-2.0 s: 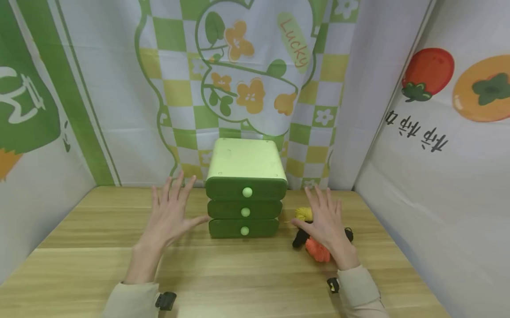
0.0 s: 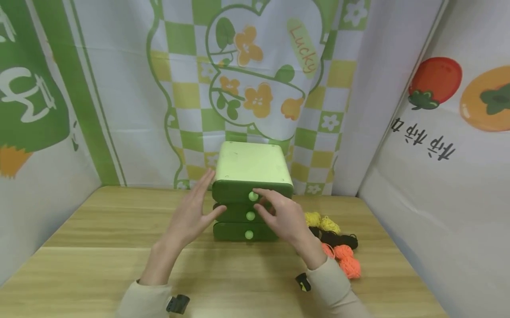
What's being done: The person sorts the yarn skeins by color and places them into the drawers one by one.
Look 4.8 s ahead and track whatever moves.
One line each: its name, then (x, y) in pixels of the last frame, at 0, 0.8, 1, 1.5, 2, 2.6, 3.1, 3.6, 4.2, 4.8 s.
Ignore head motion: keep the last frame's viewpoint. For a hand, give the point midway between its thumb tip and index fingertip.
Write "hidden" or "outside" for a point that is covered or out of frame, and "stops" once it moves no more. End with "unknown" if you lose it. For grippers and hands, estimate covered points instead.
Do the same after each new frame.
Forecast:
green drawer with round knob: (253, 192) (253, 194) (253, 196) (254, 205) (255, 213) stops
right hand: (247, 197) (245, 200) (245, 202) (246, 210) (246, 219) (251, 218) (271, 213) (296, 203) (299, 201) (297, 204)

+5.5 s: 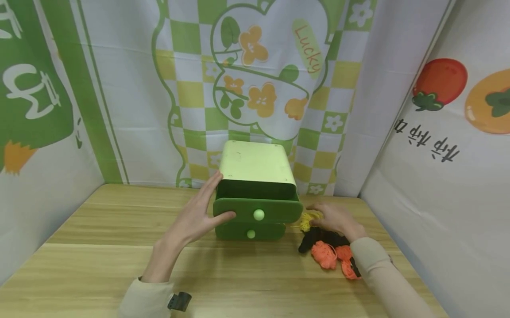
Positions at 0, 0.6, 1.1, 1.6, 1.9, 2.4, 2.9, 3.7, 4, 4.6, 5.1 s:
yellow yarn skein: (310, 219) (308, 222) (307, 221) (307, 220) (307, 217) (309, 209) (308, 193) (294, 182) (277, 186) (249, 187) (245, 189)
right hand: (300, 213) (300, 219) (302, 218) (301, 216) (301, 212) (302, 204) (302, 191) (291, 180) (273, 185) (246, 186) (240, 187)

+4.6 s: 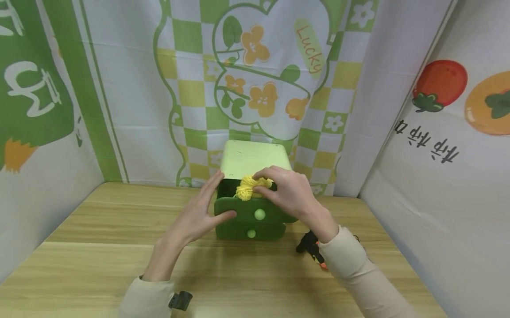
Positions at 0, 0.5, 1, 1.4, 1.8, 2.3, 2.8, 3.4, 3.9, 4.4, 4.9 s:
yellow yarn skein: (250, 186) (246, 188) (241, 194) stops
right hand: (247, 185) (242, 186) (247, 182) (257, 179) (271, 176) (288, 181) (304, 190) (316, 205) (321, 212) (321, 219) (321, 223)

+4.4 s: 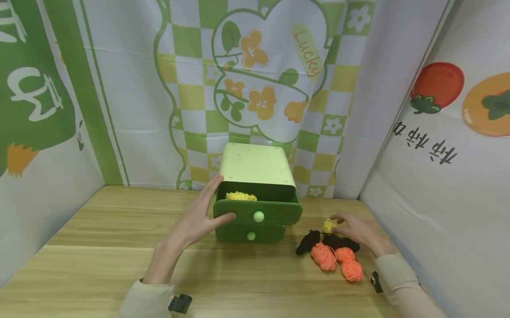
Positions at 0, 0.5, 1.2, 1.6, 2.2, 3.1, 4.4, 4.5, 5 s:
yellow yarn skein: (331, 226) (330, 227) (331, 225) (332, 219) (327, 206) (308, 192) (272, 191) (272, 191) (271, 197)
right hand: (321, 221) (320, 225) (320, 223) (322, 216) (318, 205) (302, 193) (270, 192) stops

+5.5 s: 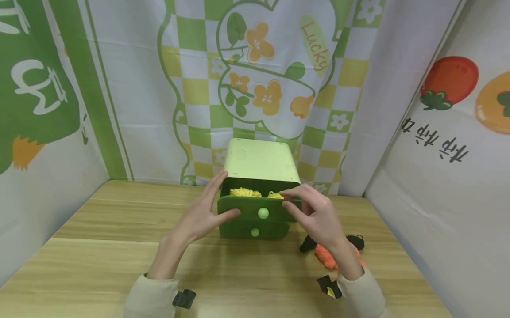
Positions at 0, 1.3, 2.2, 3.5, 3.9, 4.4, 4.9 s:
green drawer with round knob: (262, 208) (262, 209) (262, 199) (261, 189) stops
right hand: (274, 201) (252, 219) (254, 209) (259, 203) (258, 209) (251, 218) (250, 217)

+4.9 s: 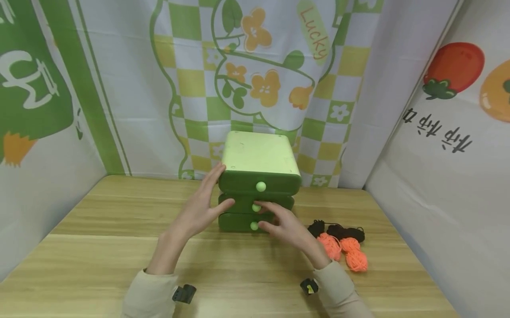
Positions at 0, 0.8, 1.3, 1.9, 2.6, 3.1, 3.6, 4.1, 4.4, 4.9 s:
green drawer with round knob: (256, 205) (256, 204) (256, 206) (257, 216) (257, 226) stops
right hand: (249, 211) (249, 211) (249, 213) (253, 221) (255, 232) (256, 234) (274, 226) (290, 214) (295, 210) (304, 209)

